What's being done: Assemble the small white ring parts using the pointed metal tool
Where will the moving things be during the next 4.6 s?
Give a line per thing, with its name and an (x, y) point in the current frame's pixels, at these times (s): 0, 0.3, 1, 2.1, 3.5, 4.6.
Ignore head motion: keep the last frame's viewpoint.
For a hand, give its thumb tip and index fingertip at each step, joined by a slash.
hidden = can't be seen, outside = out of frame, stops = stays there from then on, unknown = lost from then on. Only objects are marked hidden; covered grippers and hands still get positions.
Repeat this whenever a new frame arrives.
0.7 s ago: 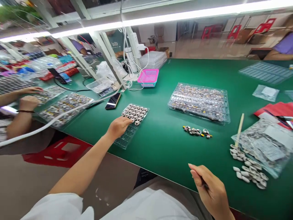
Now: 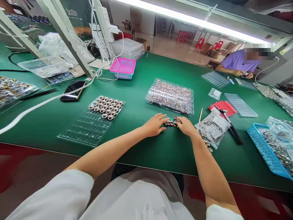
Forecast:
pointed metal tweezers: (178, 120) (176, 136) (180, 150) (175, 154) (174, 157) (176, 161)
white ring part with yellow tab: hidden (172, 137) (171, 150) (167, 154) stops
bunch of ring parts with yellow tabs: (171, 123) (169, 136) (161, 140) stops
left hand: (165, 129)/(168, 120) (164, 141)/(170, 135) (166, 157)/(169, 147) (163, 158)/(165, 150) (164, 157)/(169, 148) (164, 156)/(167, 152)
right hand: (178, 122)/(175, 121) (174, 139)/(173, 139) (172, 151)/(174, 153) (168, 154)/(172, 161) (172, 152)/(170, 159) (170, 160)/(168, 154)

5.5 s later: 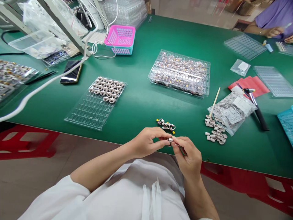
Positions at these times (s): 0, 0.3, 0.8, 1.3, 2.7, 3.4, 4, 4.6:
pointed metal tweezers: (182, 149) (182, 148) (182, 150) (187, 144) (181, 148) (180, 149) (174, 158) (180, 142)
white ring part with yellow tab: (170, 141) (171, 140) (171, 142) (174, 139) (170, 140) (166, 145) (168, 147) (170, 134)
left hand: (170, 142)/(173, 140) (171, 141)/(171, 138) (170, 144)/(173, 142) (171, 142)/(175, 140) (168, 141)/(173, 140) (167, 148)/(167, 144) (169, 146)/(173, 144) (172, 133)/(172, 130)
right hand: (175, 146)/(172, 141) (174, 146)/(173, 141) (173, 146)/(172, 141) (176, 143)/(174, 140) (172, 144)/(171, 141) (169, 148)/(167, 145) (174, 149)/(166, 146) (170, 141)/(173, 139)

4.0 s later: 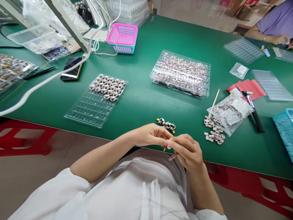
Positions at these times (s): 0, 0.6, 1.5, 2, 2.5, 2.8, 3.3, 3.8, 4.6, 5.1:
pointed metal tweezers: (174, 156) (180, 141) (184, 141) (185, 143) (182, 144) (185, 139) (183, 142) (183, 139) (180, 140) (179, 133)
white ring part with yellow tab: (168, 145) (170, 133) (172, 139) (172, 136) (171, 138) (171, 137) (170, 137) (170, 137) (170, 136) (172, 133)
left hand: (170, 144)/(173, 143) (173, 132)/(173, 129) (171, 138)/(178, 137) (176, 135)/(175, 132) (174, 139)/(174, 137) (178, 138)/(174, 136) (176, 140)/(173, 138) (174, 141)/(176, 140) (175, 139)/(173, 137) (170, 139)/(174, 139)
right hand: (175, 147)/(167, 144) (170, 139)/(173, 138) (175, 140)/(173, 139) (176, 139)/(175, 137) (174, 141)/(174, 138) (175, 140)/(175, 139) (174, 142)/(173, 140) (174, 140)/(173, 140) (173, 141)/(172, 142) (173, 135)/(172, 138)

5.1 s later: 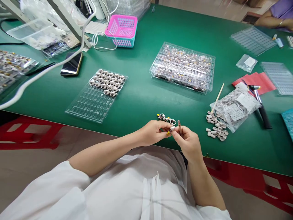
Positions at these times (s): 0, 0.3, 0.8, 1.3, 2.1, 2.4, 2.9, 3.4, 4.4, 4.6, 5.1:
pointed metal tweezers: (180, 128) (178, 131) (177, 131) (175, 140) (167, 150) (189, 138) (194, 142) (194, 145) (193, 143) (192, 143) (186, 143)
white ring part with yellow tab: (172, 129) (170, 130) (169, 131) (169, 130) (167, 134) (168, 130) (167, 130) stops
left hand: (170, 134)/(174, 134) (166, 132)/(170, 134) (167, 134)/(168, 133) (169, 135)/(167, 131) (170, 136)/(170, 136) (172, 132)/(170, 131) (170, 129)/(168, 127) stops
right hand: (173, 131)/(173, 133) (171, 132)/(171, 134) (170, 133)/(170, 136) (172, 138)/(168, 138) (169, 143)/(163, 140) (184, 137)/(180, 132) (186, 141)/(182, 136) (189, 144)/(186, 139) (188, 142)/(186, 137) (187, 142)/(185, 137) (185, 144)/(183, 138)

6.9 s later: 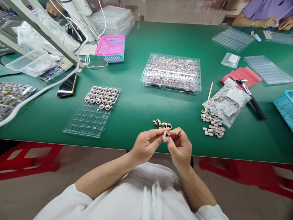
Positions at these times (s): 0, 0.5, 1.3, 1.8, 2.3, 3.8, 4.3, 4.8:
pointed metal tweezers: (178, 136) (180, 137) (182, 139) (180, 136) (180, 141) (180, 135) (179, 137) (178, 146)
white ring part with yellow tab: (166, 136) (166, 139) (168, 141) (167, 140) (161, 129) (167, 137) (166, 138) (167, 140)
left hand: (167, 137)/(170, 131) (167, 140)/(171, 136) (169, 142)/(174, 137) (167, 141)/(171, 137) (163, 128)/(164, 127) (168, 137)/(168, 132) (168, 138)/(168, 136) (167, 140)/(167, 139)
right hand: (168, 137)/(168, 136) (168, 137)/(169, 139) (170, 141)/(172, 141) (167, 138)/(170, 139) (169, 140)/(170, 136) (169, 136)/(170, 137) (168, 139)/(171, 139) (169, 144)/(168, 141)

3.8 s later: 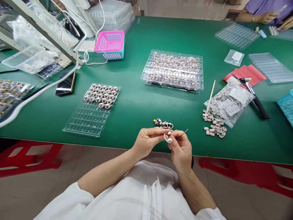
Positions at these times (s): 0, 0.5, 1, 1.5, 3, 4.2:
pointed metal tweezers: (181, 136) (180, 137) (180, 146) (179, 157) (196, 152) (195, 156)
left hand: (169, 137)/(169, 132) (169, 138)/(169, 136) (168, 140)/(169, 139) (170, 141)/(172, 140) (168, 134)/(168, 132) (167, 137)/(168, 136)
right hand: (171, 137)/(172, 137) (169, 139)/(173, 139) (170, 144)/(169, 141) (172, 147)/(170, 144) (184, 148)/(181, 143) (178, 151)/(177, 147)

